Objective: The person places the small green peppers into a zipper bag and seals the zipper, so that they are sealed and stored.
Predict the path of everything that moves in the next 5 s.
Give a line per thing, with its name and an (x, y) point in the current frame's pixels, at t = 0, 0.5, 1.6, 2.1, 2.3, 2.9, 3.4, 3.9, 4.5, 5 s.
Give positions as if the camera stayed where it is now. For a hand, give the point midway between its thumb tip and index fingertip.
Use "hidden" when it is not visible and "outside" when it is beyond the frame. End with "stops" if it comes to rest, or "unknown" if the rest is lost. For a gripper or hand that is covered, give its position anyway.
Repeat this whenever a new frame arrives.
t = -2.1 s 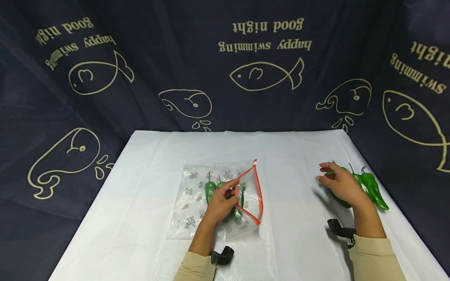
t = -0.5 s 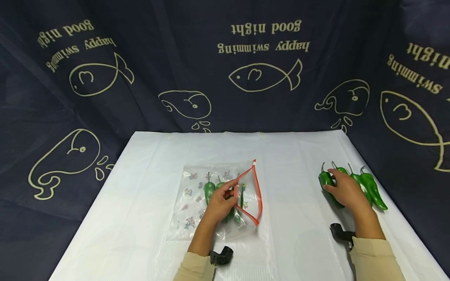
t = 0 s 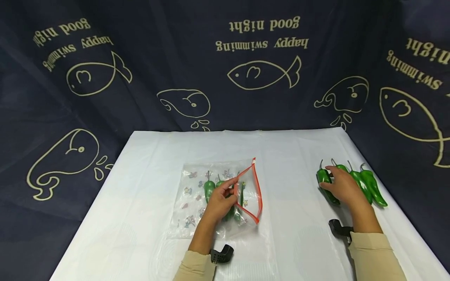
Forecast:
green pepper: (326, 186) (324, 186) (305, 181) (292, 180) (286, 180) (265, 180) (253, 193) (247, 196) stops
right hand: (326, 177) (324, 179) (308, 170) (295, 171) (289, 170) (269, 171) (256, 184) (249, 189) (252, 189) (254, 188)

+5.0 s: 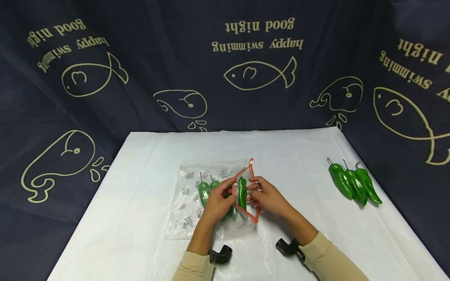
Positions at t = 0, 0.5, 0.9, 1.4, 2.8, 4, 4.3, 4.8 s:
right hand: (251, 187) (245, 189) (248, 187) (268, 173) (327, 161) (342, 168) (343, 169) (346, 170)

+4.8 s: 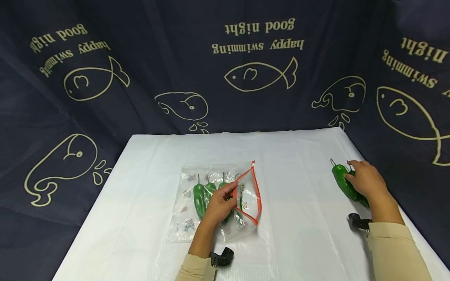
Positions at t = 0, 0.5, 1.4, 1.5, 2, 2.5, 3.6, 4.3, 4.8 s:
green pepper: (343, 181) (342, 181) (336, 181) (335, 180) (323, 175) (305, 173) (270, 181) (255, 193) (252, 199)
right hand: (350, 171) (346, 170) (338, 168) (337, 167) (325, 162) (308, 162) (274, 171) (260, 182) (256, 190)

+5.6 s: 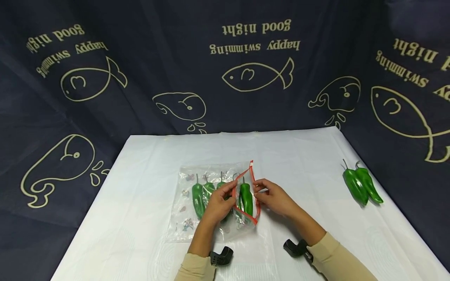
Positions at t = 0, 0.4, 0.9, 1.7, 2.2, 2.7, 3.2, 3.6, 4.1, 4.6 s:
green pepper: (246, 200) (243, 199) (236, 202) (234, 214) stops
right hand: (254, 191) (247, 193) (243, 191) (253, 187) (276, 180) (297, 177) (324, 171) (344, 168) (355, 173) (352, 175)

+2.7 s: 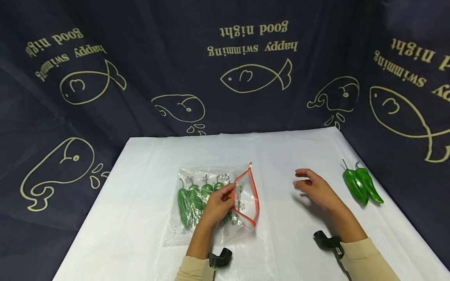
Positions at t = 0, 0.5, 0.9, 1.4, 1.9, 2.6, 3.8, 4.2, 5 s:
green pepper: (355, 187) (355, 187) (355, 187) (352, 188) (350, 189) (347, 192) (315, 186) (301, 187) (274, 187)
right hand: (296, 178) (323, 172) (343, 169) (354, 173) (352, 175) (347, 180) (315, 173) (301, 174) (275, 175)

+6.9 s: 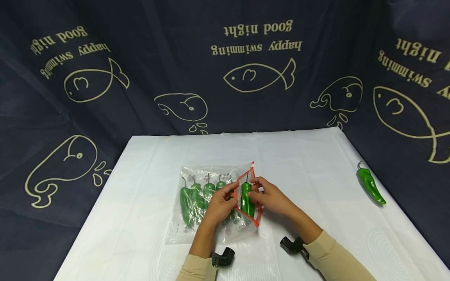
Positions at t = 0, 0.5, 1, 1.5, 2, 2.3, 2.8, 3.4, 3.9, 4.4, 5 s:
right hand: (250, 188) (249, 190) (247, 191) (248, 192) (249, 192) (256, 187) (284, 177) (321, 170) (354, 168) (370, 171) (367, 174)

